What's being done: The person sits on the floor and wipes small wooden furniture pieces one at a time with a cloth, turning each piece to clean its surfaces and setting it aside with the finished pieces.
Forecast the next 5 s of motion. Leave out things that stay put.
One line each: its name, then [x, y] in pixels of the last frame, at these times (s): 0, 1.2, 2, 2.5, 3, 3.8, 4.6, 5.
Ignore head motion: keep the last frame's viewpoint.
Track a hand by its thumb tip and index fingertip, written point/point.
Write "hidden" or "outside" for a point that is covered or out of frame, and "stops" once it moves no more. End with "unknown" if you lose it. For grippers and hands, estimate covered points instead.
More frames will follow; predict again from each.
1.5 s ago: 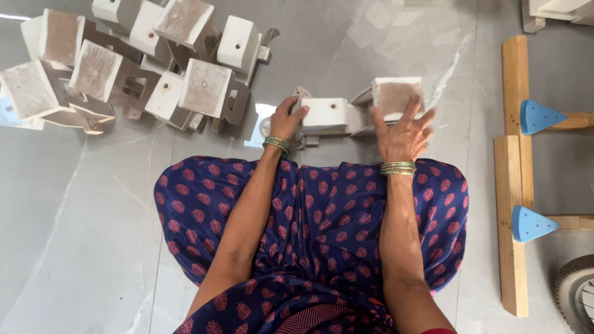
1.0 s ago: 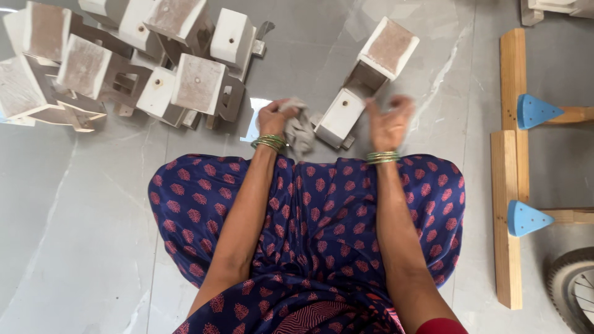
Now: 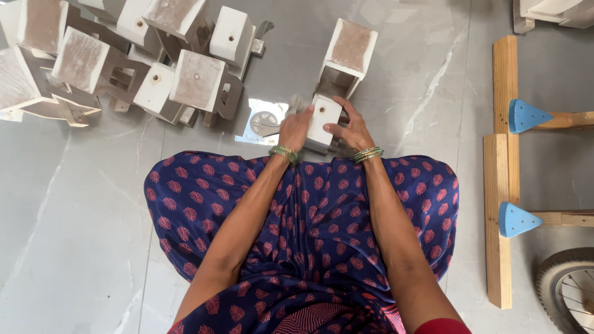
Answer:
white and brown wooden toy tractor: [338, 85] [327, 87] [332, 103] [328, 96] [328, 96] [361, 111] [353, 111] [339, 106]
grey wiping cloth: [296, 106] [297, 121] [305, 120] [318, 129] [336, 138] [309, 70] [300, 97] [364, 56]
left hand: [310, 104]/[310, 124] [316, 128]/[307, 147] [293, 116]/[301, 104] [296, 99]/[287, 105] [313, 125]/[328, 120] [303, 122]/[293, 115] [305, 125]/[301, 118] [311, 124]/[305, 113]
right hand: [325, 128]/[335, 98] [328, 128]/[333, 99] [370, 127]/[367, 105] [361, 106]/[350, 110] [373, 104]/[356, 103] [303, 86]/[309, 59] [301, 116]/[307, 86] [362, 51]/[358, 43]

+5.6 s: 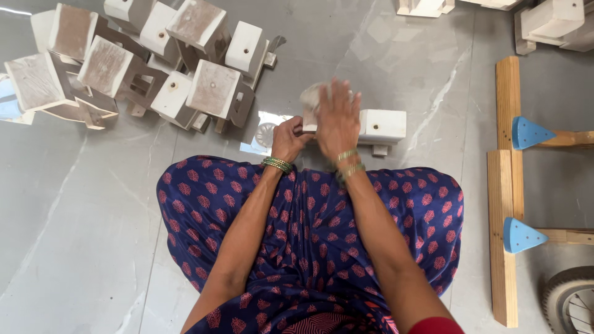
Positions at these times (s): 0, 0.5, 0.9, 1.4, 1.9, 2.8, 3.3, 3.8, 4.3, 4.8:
white and brown wooden toy tractor: [362, 125] [366, 126] [349, 119] [336, 116] [343, 117] [343, 119] [331, 123] stops
grey wiping cloth: [316, 96] [317, 100] [298, 133] [340, 114] [367, 114] [394, 120] [385, 101] [372, 97] [378, 129] [372, 144]
left hand: [310, 135]/[303, 135] [313, 136]/[307, 133] [310, 131]/[304, 125] [311, 132]/[304, 128] [311, 131]/[302, 127] [317, 131]/[313, 127] [295, 109]/[297, 117] [294, 110]/[296, 118] [294, 111]/[296, 113] [296, 110]/[297, 112]
right hand: [317, 112]/[325, 86] [321, 113]/[330, 86] [311, 142]/[306, 123] [350, 114]/[352, 106] [367, 125]/[377, 97] [398, 121]/[412, 113] [384, 107]/[395, 99] [376, 112]/[378, 98] [377, 132]/[382, 122] [376, 128]/[381, 120]

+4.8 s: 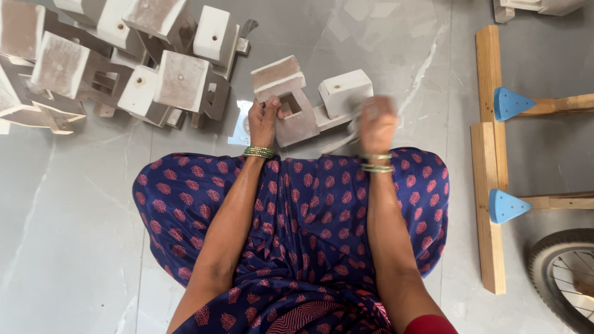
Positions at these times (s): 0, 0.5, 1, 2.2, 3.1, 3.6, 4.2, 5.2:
white and brown wooden toy tractor: [310, 108] [309, 107] [308, 107] [308, 106] [308, 97] [301, 107] [299, 107] [297, 107]
grey wiping cloth: [356, 126] [328, 92] [351, 98] hidden [326, 84] [343, 93] [324, 109] [318, 96]
left hand: [276, 98]/[278, 99] [273, 95]/[275, 101] [272, 97]/[274, 102] [271, 97]/[272, 100] [282, 100]/[283, 101] [261, 91]/[268, 97] [255, 90]/[264, 97] [255, 93]/[266, 100]
right hand: [360, 110]/[364, 101] [339, 108]/[333, 85] [354, 107]/[359, 91] [353, 118]/[355, 114] [328, 110]/[328, 89] [346, 109]/[352, 89] [326, 124]/[328, 106] [329, 114]/[327, 94]

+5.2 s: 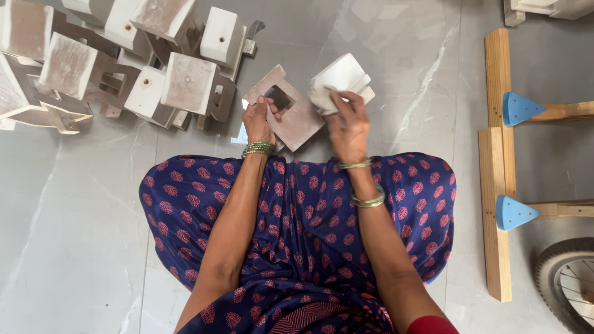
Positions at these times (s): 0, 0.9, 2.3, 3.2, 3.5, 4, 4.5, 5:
white and brown wooden toy tractor: [303, 109] [306, 109] [333, 105] stops
grey wiping cloth: [324, 98] [314, 103] [294, 122] [274, 122] [276, 93] [287, 84] [278, 108] [274, 110]
left hand: [261, 94]/[271, 101] [261, 96]/[287, 92] [278, 118]/[285, 114] [267, 124]/[277, 112] [279, 100]/[287, 82] [282, 106]/[292, 89] [273, 113]/[270, 105] [269, 116]/[267, 110]
right hand: [335, 116]/[333, 96] [329, 117]/[330, 98] [298, 135]/[299, 112] [300, 118]/[308, 87] [304, 121]/[309, 98] stops

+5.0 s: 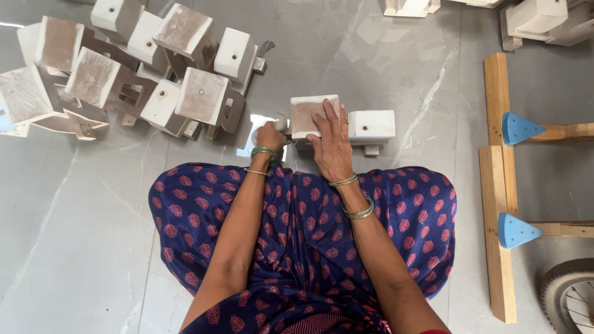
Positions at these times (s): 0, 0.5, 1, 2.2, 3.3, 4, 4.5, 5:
white and brown wooden toy tractor: [340, 122] [340, 120] [340, 120] [340, 120] [339, 123] [333, 123] [336, 139] [336, 147]
grey wiping cloth: [280, 124] [267, 117] [311, 130] [308, 141] [290, 139] [344, 142] [319, 108] [309, 127]
left hand: [275, 130]/[274, 124] [261, 115]/[263, 108] [291, 124]/[304, 115] [309, 143]/[309, 131] [308, 137]/[289, 97] [312, 147]/[288, 98] [302, 154]/[300, 142] [303, 165]/[301, 149]
right hand: [310, 136]/[315, 114] [320, 130]/[322, 113] [327, 133]/[331, 121] [308, 149]/[306, 123] [306, 155]/[289, 133] [345, 136]/[349, 121] [321, 110]/[315, 109] [308, 130]/[306, 128]

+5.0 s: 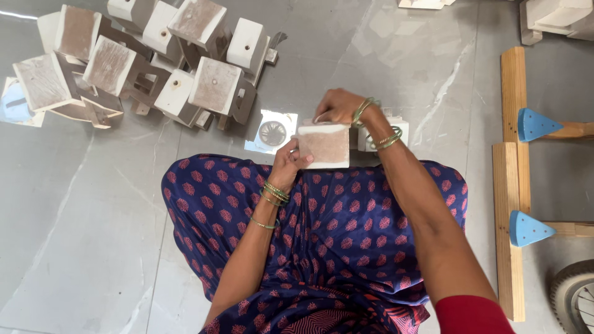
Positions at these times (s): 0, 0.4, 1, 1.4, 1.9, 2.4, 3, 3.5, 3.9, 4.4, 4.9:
white and brown wooden toy tractor: [345, 141] [347, 136] [328, 120] [322, 116] [324, 118] [319, 120] stops
grey wiping cloth: [319, 121] [314, 108] [381, 92] [350, 98] [370, 99] [385, 90] [336, 103] [359, 90] [332, 125] [336, 126] [369, 105]
left hand: [312, 158]/[310, 143] [315, 154]/[312, 140] [291, 125]/[291, 124] [283, 96]/[281, 108] [311, 113]/[273, 78] [312, 125]/[286, 85] [306, 122]/[278, 83] [304, 122]/[276, 84] [304, 121]/[277, 83] [307, 122]/[278, 85] [309, 123]/[279, 84]
right hand: [318, 123]/[316, 121] [317, 97]/[303, 92] [393, 86]/[389, 72] [354, 110]/[350, 87] [376, 95]/[378, 81] [394, 85]/[394, 70] [340, 114]/[344, 95] [359, 90]/[371, 79] [330, 127]/[336, 116] [336, 132]/[340, 127] [352, 116]/[356, 113]

